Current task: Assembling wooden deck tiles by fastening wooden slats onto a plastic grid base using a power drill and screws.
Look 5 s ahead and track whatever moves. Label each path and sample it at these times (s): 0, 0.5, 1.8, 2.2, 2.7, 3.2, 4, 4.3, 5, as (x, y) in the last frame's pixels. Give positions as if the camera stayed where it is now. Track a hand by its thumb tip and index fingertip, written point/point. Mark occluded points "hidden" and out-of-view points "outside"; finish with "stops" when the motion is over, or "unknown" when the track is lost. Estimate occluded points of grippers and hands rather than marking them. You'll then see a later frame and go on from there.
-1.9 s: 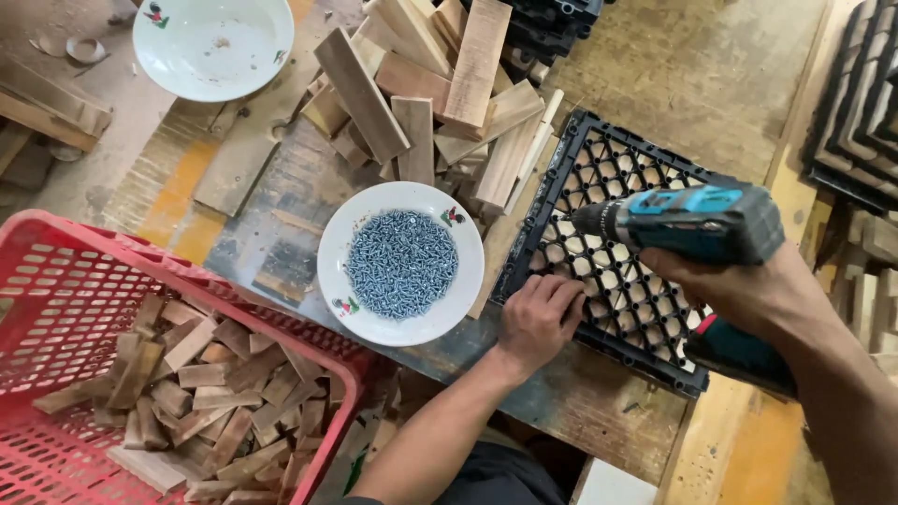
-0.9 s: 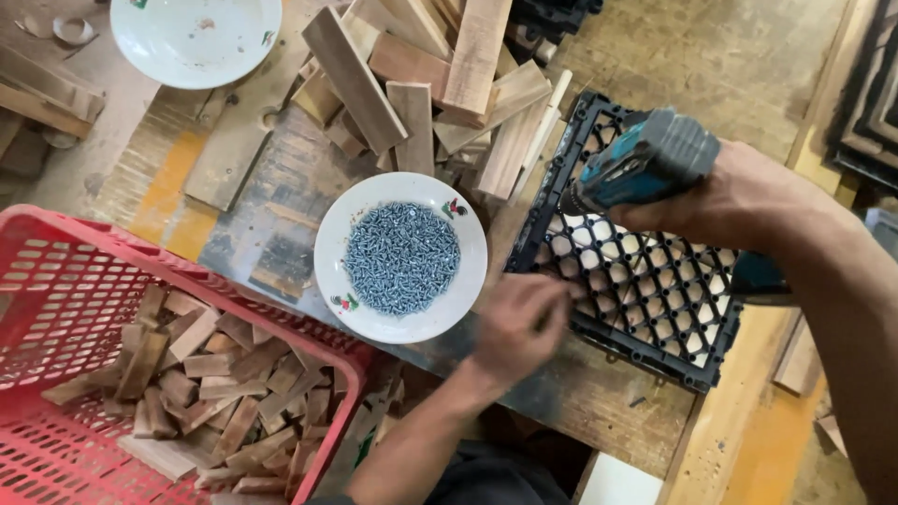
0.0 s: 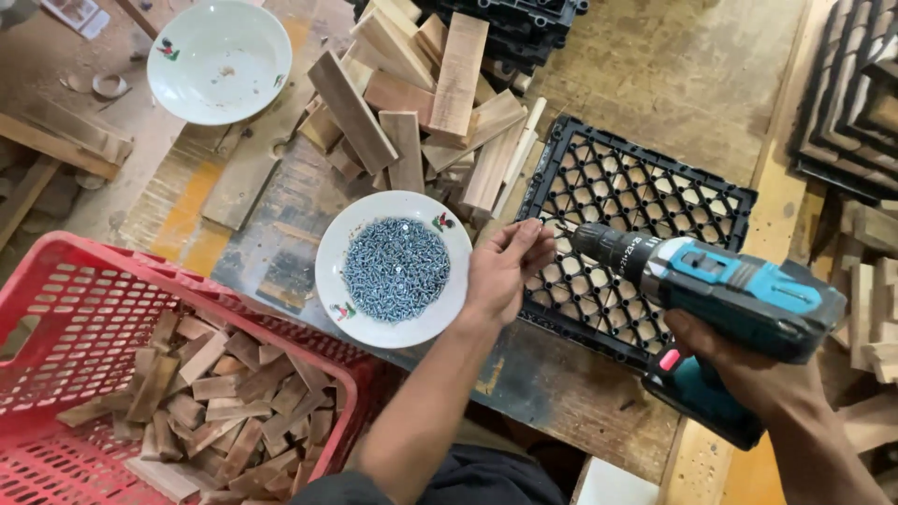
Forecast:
teal and black cordless drill: (730, 297) (722, 299) (658, 171) (621, 126) (618, 120) (613, 162) (784, 308) (782, 338) (743, 349)
left hand: (534, 229)/(542, 223) (552, 216)/(561, 226) (620, 282)/(608, 284) (622, 282)/(603, 292) (626, 284)/(608, 289) (429, 287)/(398, 254) (523, 241)/(522, 231) (598, 249)/(600, 236) (599, 241)/(594, 255)
right hand: (674, 317)/(689, 297) (683, 329)/(685, 281) (615, 203)/(636, 166) (591, 173)/(596, 149) (589, 172)/(591, 137) (592, 208)/(601, 185) (729, 334)/(749, 308) (714, 352)/(732, 326) (697, 380)/(703, 335)

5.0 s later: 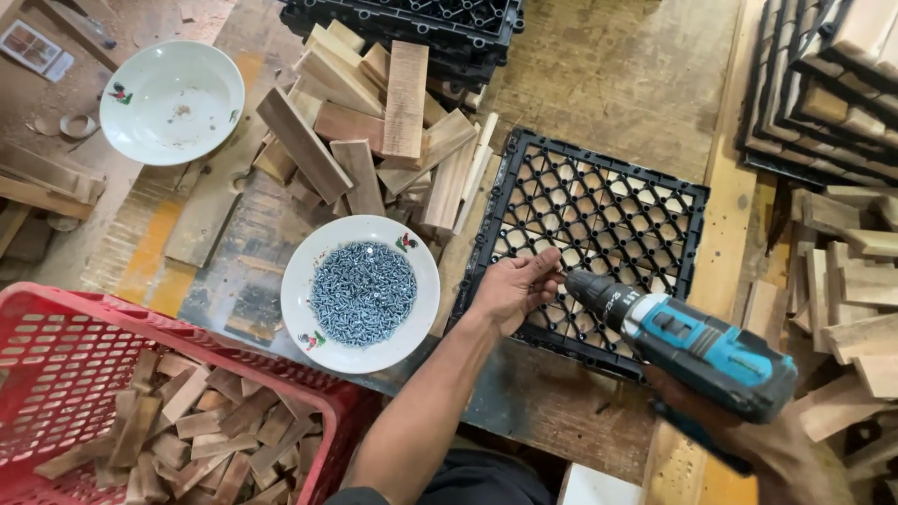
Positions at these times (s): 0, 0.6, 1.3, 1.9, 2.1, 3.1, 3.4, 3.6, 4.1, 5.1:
teal and black cordless drill: (699, 351) (717, 218) (662, 150) (653, 206) (721, 275) (658, 202) (624, 182) (614, 152) (608, 156) (799, 331)
left hand: (556, 253)/(555, 267) (536, 251)/(541, 231) (534, 257)/(551, 251) (544, 238)/(545, 238) (541, 236)/(546, 237) (581, 272)/(504, 209) (579, 269)/(504, 208) (578, 268)/(505, 210) (577, 269)/(510, 211) (352, 279)/(348, 274)
right hand: (658, 385)/(662, 339) (668, 245)/(692, 240) (629, 201)/(655, 203) (632, 247)/(650, 209) (670, 300)/(698, 264) (612, 238)/(648, 173) (592, 225)/(611, 188) (588, 204)/(597, 188) (581, 209)/(582, 172) (734, 347)/(768, 375)

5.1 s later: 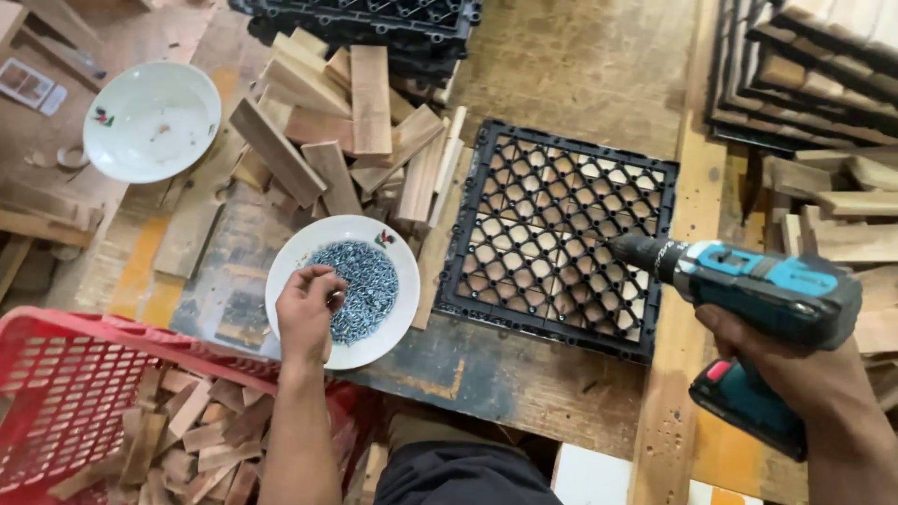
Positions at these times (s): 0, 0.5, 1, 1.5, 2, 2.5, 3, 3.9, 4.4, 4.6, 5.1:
teal and black cordless drill: (758, 289) (742, 315) (729, 331) (723, 336) (725, 228) (685, 173) (668, 174) (665, 221) (757, 314) (754, 346) (724, 336)
handful of small silver screws: (331, 295) (433, 286) (540, 278) (550, 280) hidden hidden hidden hidden hidden (567, 269) (562, 269)
left hand: (332, 277)/(327, 272) (492, 257)/(490, 240) (555, 246)/(562, 253) (561, 242)/(565, 253) (562, 240)/(568, 242) (546, 231)/(560, 229) (528, 231)/(539, 223) (542, 232)/(547, 229) (559, 235)/(564, 235) (582, 232)/(591, 239) (582, 232)/(592, 246)
right hand: (699, 310)/(732, 334) (686, 339)/(710, 313) (672, 349)/(690, 334) (675, 358)/(686, 322) (679, 250)/(710, 219) (648, 217)/(682, 223) (630, 217)/(666, 214) (636, 263)/(652, 220) (690, 339)/(718, 315) (685, 357)/(704, 345) (688, 358)/(702, 282)

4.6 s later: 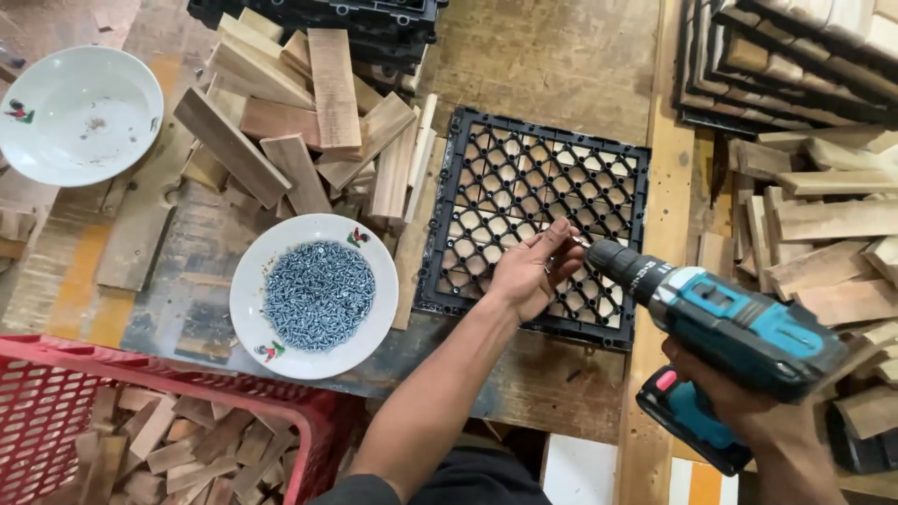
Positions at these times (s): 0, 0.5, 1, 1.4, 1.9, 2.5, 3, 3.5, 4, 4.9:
teal and black cordless drill: (737, 331) (709, 325) (680, 133) (646, 104) (619, 80) (684, 229) (708, 331) (697, 367) (670, 241) (622, 249)
left hand: (563, 225)/(572, 232) (565, 226)/(573, 239) (539, 235)/(551, 229) (554, 232)/(551, 233) (563, 243)/(563, 242) (536, 221)/(544, 226) (541, 233)/(547, 245) (551, 267)/(559, 287) (499, 248)/(508, 241) (496, 250)/(505, 249)
right hand: (672, 346)/(688, 332) (675, 348)/(686, 272) (645, 188)/(656, 175) (632, 168)/(627, 136) (624, 144)/(629, 130) (638, 266)/(660, 239) (648, 350)/(663, 338) (678, 380)/(677, 318) (650, 292)/(660, 280) (622, 291)/(637, 272)

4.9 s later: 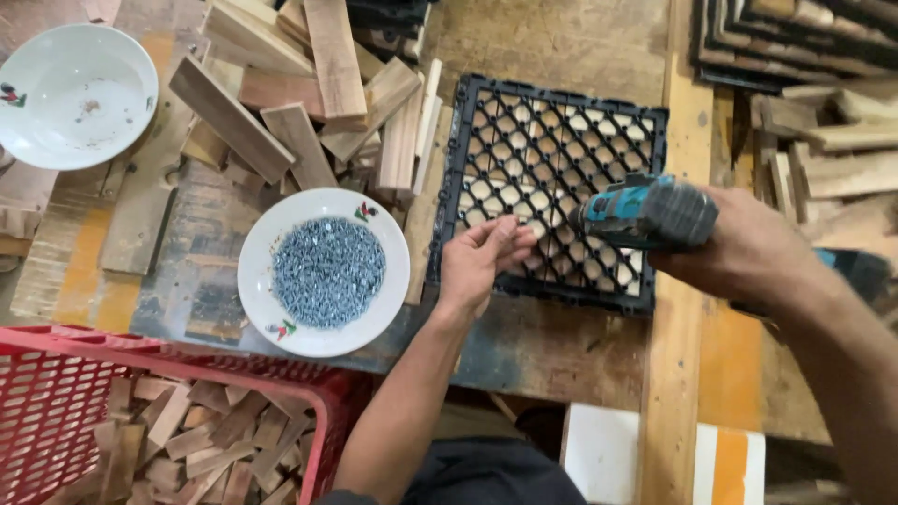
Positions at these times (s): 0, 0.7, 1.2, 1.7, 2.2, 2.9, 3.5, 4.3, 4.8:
teal and black cordless drill: (648, 215) (674, 329) (665, 185) (589, 133) (584, 178) (732, 350) (742, 363) (778, 198) (739, 194)
left hand: (513, 222)/(522, 221) (517, 220)/(526, 232) (496, 240)/(500, 211) (495, 240)/(499, 213) (485, 218)/(496, 214) (568, 237)/(562, 225) (592, 239)/(582, 224) (514, 256)/(516, 237) (517, 251)/(517, 242)
right hand: (649, 258)/(664, 238) (635, 356)/(654, 279) (635, 241)/(646, 225) (597, 191)/(583, 161) (605, 218)/(591, 186) (673, 367)/(688, 333) (715, 375)/(726, 303) (741, 255)/(754, 234) (719, 246)/(739, 223)

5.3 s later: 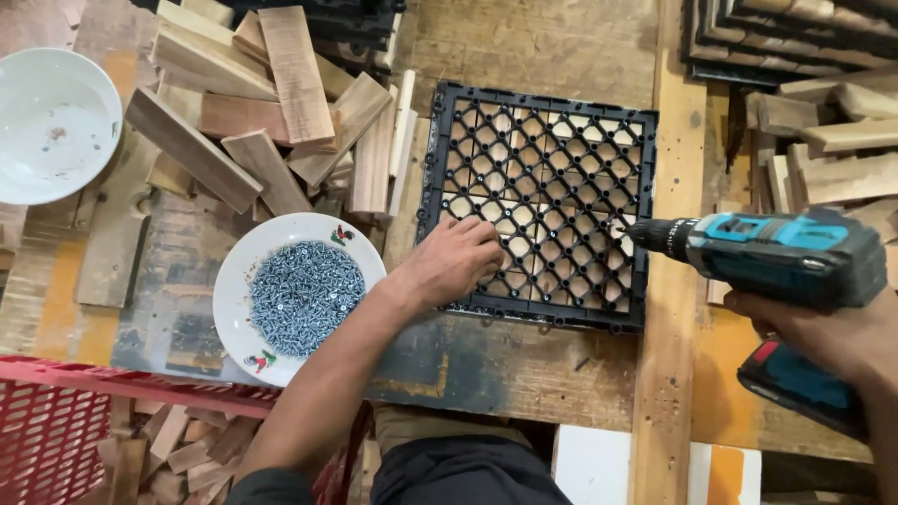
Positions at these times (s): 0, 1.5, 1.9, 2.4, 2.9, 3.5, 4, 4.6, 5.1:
teal and black cordless drill: (779, 255) (781, 367) (772, 334) (777, 217) (753, 187) (690, 195) (727, 364) (668, 403) (669, 268)
left hand: (500, 272)/(497, 267) (583, 247)/(589, 252) (587, 245)/(607, 266) (350, 286)/(320, 261) (345, 296)/(339, 288) (342, 276)/(335, 256) (505, 270)/(519, 274) (517, 272)/(518, 278) (493, 272)/(487, 264)
right hand: (727, 298)/(759, 297) (705, 375)/(718, 352) (742, 388)/(773, 308) (742, 277)/(761, 249) (733, 254)/(734, 252) (709, 261)/(717, 228) (650, 398)/(680, 368) (664, 396)/(652, 343) (638, 329)/(643, 258)

